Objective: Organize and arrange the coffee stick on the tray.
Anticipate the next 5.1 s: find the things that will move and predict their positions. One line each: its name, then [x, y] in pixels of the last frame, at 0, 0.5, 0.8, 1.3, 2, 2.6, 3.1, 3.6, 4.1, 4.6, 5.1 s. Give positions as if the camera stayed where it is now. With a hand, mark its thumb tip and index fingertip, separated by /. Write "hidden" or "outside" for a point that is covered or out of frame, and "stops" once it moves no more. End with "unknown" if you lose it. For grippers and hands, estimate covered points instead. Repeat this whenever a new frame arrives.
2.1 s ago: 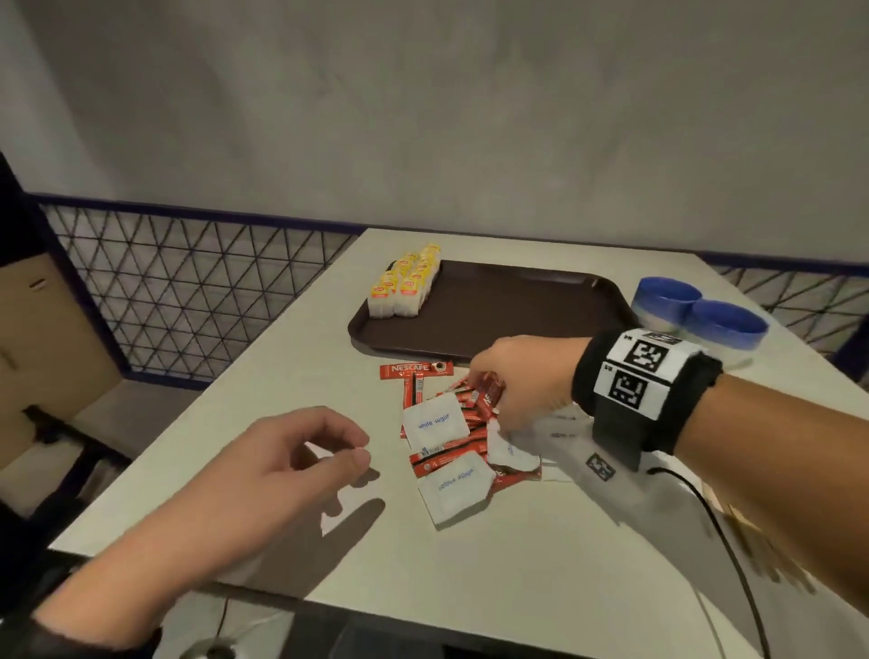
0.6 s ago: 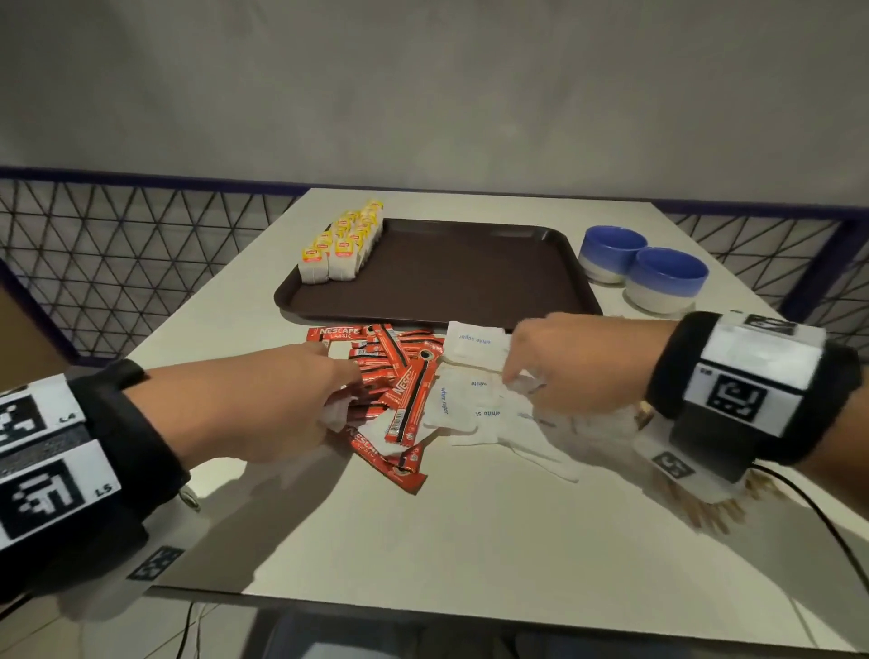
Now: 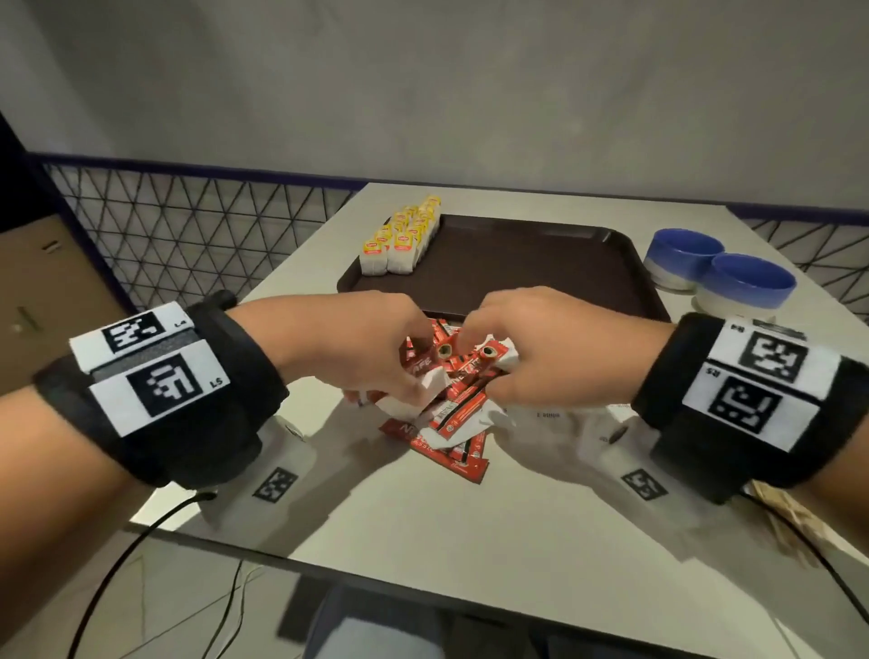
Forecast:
red Nescafe coffee stick: hidden hidden [506, 248] [483, 179] [422, 175] [432, 191] [481, 190] [465, 222] [464, 227] [449, 212] [425, 187]
red Nescafe coffee stick: hidden hidden [510, 312] [443, 239] [399, 198] [391, 184] [372, 203] [389, 210] [388, 206] [376, 203] [474, 231]
red Nescafe coffee stick: hidden hidden [434, 234] [419, 216] [387, 179] [377, 177] [337, 188] [342, 197] [340, 196] [325, 203] [329, 197]
pile of red coffee sticks: [455, 374] [441, 359] [452, 367] stops
white sugar packet: [482, 414] [463, 419] [463, 419] [463, 419] [463, 419] [463, 419] hidden hidden hidden hidden hidden
left hand: [430, 392]/[422, 373] [373, 382]/[380, 372] [411, 251]/[414, 255] [447, 218]/[466, 226] [441, 197]/[434, 198] [416, 166]/[417, 189] [379, 193]/[388, 190] [393, 191]/[397, 198] [395, 198]/[397, 199] [390, 201]/[383, 208] [376, 184]/[385, 193]
right hand: [484, 384]/[454, 352] [474, 408]/[473, 386] [474, 265]/[483, 267] [461, 178]/[452, 192] [454, 185]/[417, 190] [460, 202]/[453, 200] [512, 191]/[504, 193] [488, 228]/[487, 221] [479, 223]/[492, 213] [399, 208]/[400, 215] [499, 230]/[495, 229]

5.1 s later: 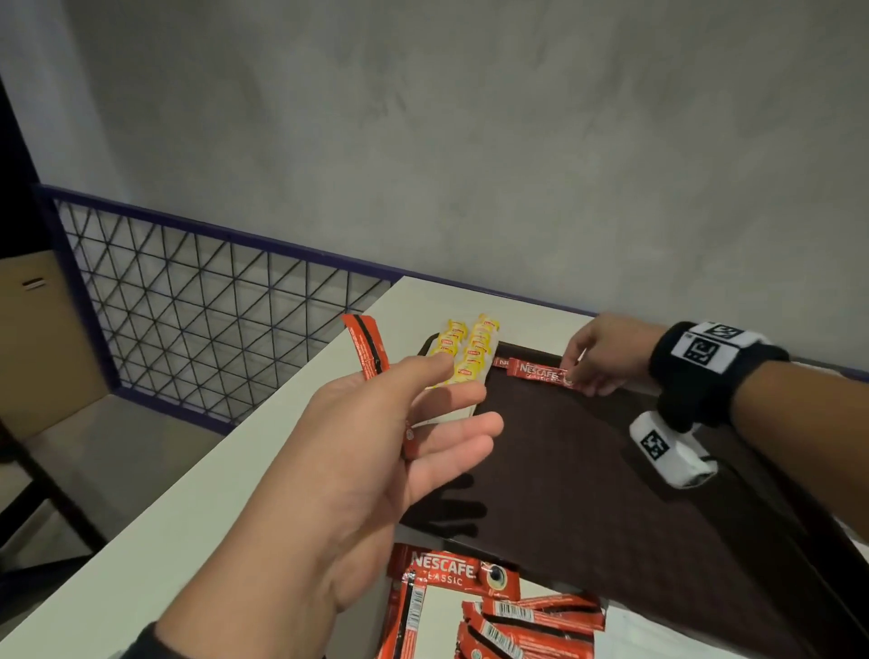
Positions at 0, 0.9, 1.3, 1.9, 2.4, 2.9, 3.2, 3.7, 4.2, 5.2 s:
red Nescafe coffee stick: [540, 372] [527, 368] stops
red Nescafe coffee stick: [371, 356] [397, 390] [405, 362] [457, 316] [492, 306] [495, 290] [509, 319] [513, 325] [533, 370] [528, 389]
left hand: [455, 351]/[462, 357] [415, 343]/[473, 366] [413, 325]/[467, 319] [460, 330]/[476, 345] [465, 341]/[468, 346] [473, 350]/[482, 350] [519, 337]/[516, 360] [438, 338]/[443, 347] [439, 356]/[454, 361] [453, 350]/[451, 362]
right hand: [577, 381]/[573, 379] [547, 361]/[563, 364] [473, 368]/[459, 398] [505, 345]/[482, 354] [534, 328]/[534, 332] [560, 319]/[503, 309] [505, 331]/[507, 341] [544, 337]/[539, 338] [558, 376]/[558, 373] [515, 421]/[534, 413]

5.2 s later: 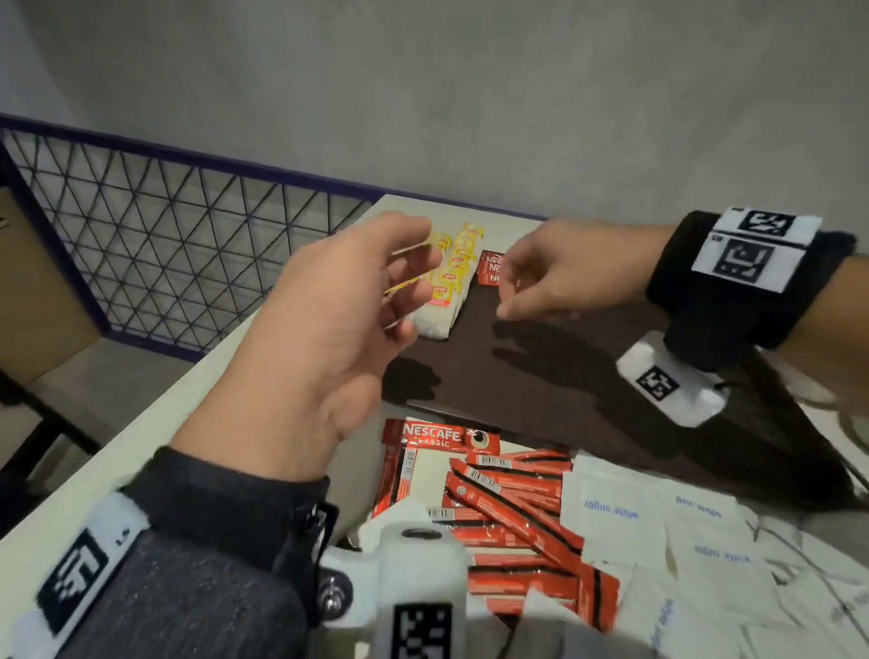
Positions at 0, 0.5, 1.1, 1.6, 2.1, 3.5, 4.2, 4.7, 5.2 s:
red Nescafe coffee stick: hidden hidden [568, 363] [543, 324] [518, 224] [535, 232] [511, 284] [508, 284] [506, 290]
red Nescafe coffee stick: hidden hidden [523, 349] [482, 319] [421, 286] [360, 259] [355, 263] [380, 272] [407, 282]
red Nescafe coffee stick: hidden hidden hidden hidden [452, 310] [382, 293] [387, 284] [390, 285] [393, 287]
pile of red coffee sticks: [513, 523] [479, 513] [497, 518] stops
left hand: [430, 229]/[428, 239] [383, 15]/[388, 39] [508, 221]/[519, 262] [555, 308]/[588, 317] [511, 274]/[540, 273] [409, 231]/[426, 250] [409, 238]/[428, 244] unknown
right hand: [497, 313]/[516, 306] [483, 600]/[510, 507] [501, 387]/[507, 380] [474, 356]/[483, 329] [542, 272]/[547, 282] [578, 239]/[576, 229] [531, 293]/[553, 286] [519, 293]/[545, 275] [515, 293]/[546, 259]

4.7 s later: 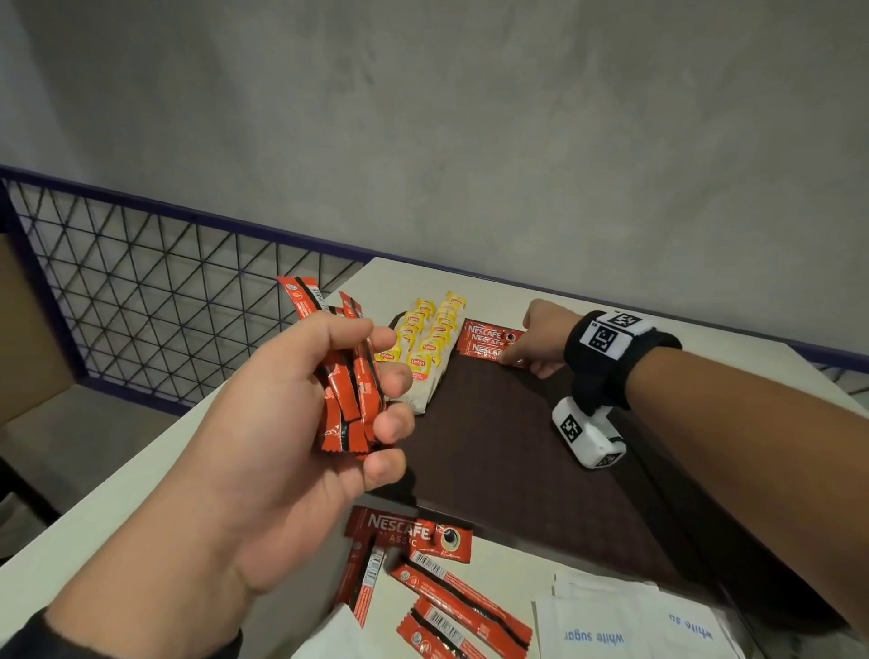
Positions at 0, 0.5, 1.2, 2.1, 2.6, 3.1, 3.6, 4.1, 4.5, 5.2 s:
red Nescafe coffee stick: [347, 361] [372, 373] [396, 378] [452, 280] [426, 330] [505, 325] [493, 362] [486, 364] [484, 364] hidden
red Nescafe coffee stick: [355, 375] [357, 377] [372, 383] [365, 372] [326, 323] [333, 371] [347, 382] [351, 382] [351, 379] [438, 355]
right hand: [499, 363]/[525, 345] [495, 363]/[526, 329] [505, 208]/[493, 236] [468, 309]/[488, 315] [482, 329]/[492, 331] [544, 328]/[542, 328] [514, 370]/[528, 365] [480, 371]/[518, 360] [485, 374]/[522, 353] [541, 240]/[488, 278]

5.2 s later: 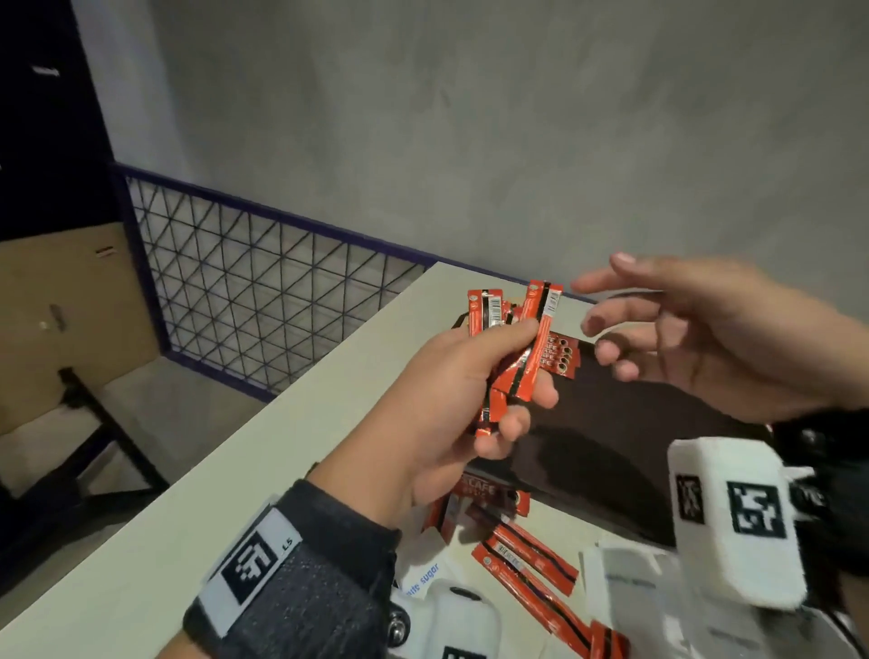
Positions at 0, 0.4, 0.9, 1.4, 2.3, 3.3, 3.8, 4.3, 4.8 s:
red Nescafe coffee stick: [527, 342] [601, 322] [578, 344] [643, 308] [563, 347] [541, 365] [539, 367] [536, 366] [580, 375]
red Nescafe coffee stick: [486, 353] [491, 338] [479, 323] [538, 342] [457, 304] [443, 338] [447, 344] [448, 344] [512, 371]
red Nescafe coffee stick: [506, 321] [511, 346] [507, 323] [569, 353] [477, 296] [431, 331] [438, 332] [438, 334] [497, 341]
left hand: [530, 319]/[554, 360] [538, 309]/[541, 362] [538, 338]/[538, 349] [603, 380]/[586, 391] [510, 300]/[502, 331] [444, 280]/[471, 333] [445, 285]/[473, 331] [451, 286]/[475, 331] [513, 355]/[559, 377]
right hand: [620, 263]/[569, 287] [614, 318]/[623, 310] [603, 355]/[604, 341] [653, 296]/[661, 268] [592, 350]/[590, 357] [551, 372]/[569, 372] [549, 372]/[569, 370] [548, 377]/[567, 371] [572, 309]/[562, 316]

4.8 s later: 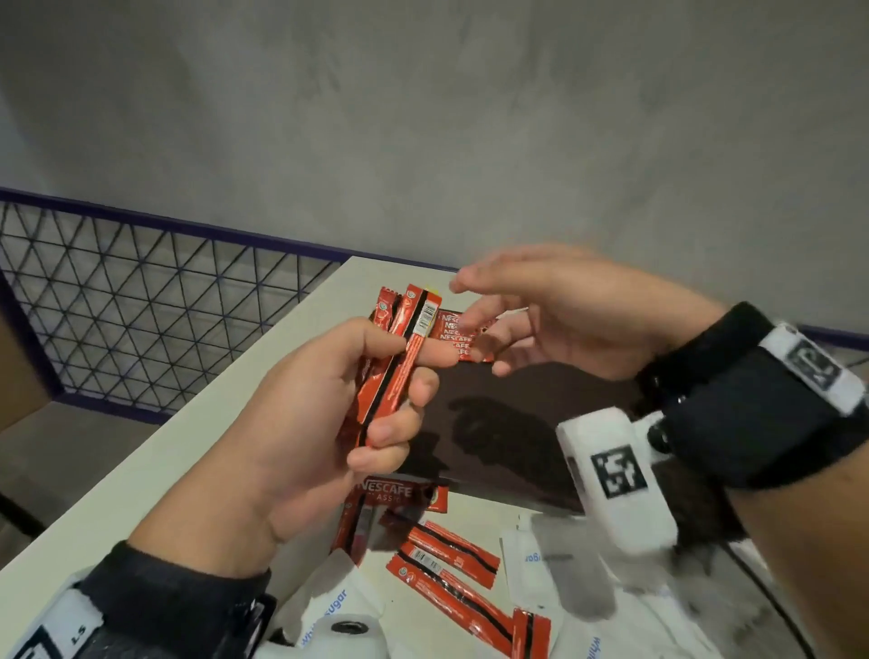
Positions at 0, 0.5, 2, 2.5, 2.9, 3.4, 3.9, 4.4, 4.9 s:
red Nescafe coffee stick: [399, 364] [466, 414] [499, 333] [502, 304] [473, 345] [442, 301] [490, 282] [462, 360] [462, 357]
red Nescafe coffee stick: [379, 333] [470, 382] [447, 344] [479, 365] [444, 344] [394, 316] [394, 315] [372, 310] [369, 316]
left hand: [397, 346]/[450, 363] [466, 369]/[526, 418] [454, 347]/[475, 349] [485, 380]/[485, 388] [471, 343]/[492, 368] [433, 307]/[452, 327] [398, 309]/[408, 315] [371, 300]/[381, 305] [369, 303]/[380, 312]
right hand: [452, 289]/[452, 298] [506, 371]/[518, 383] [519, 332]/[521, 301] [503, 326]/[499, 307] [479, 352]/[446, 347] [451, 360]/[438, 331] [527, 306]/[503, 303] [484, 366]/[485, 355] [477, 365]/[493, 354]

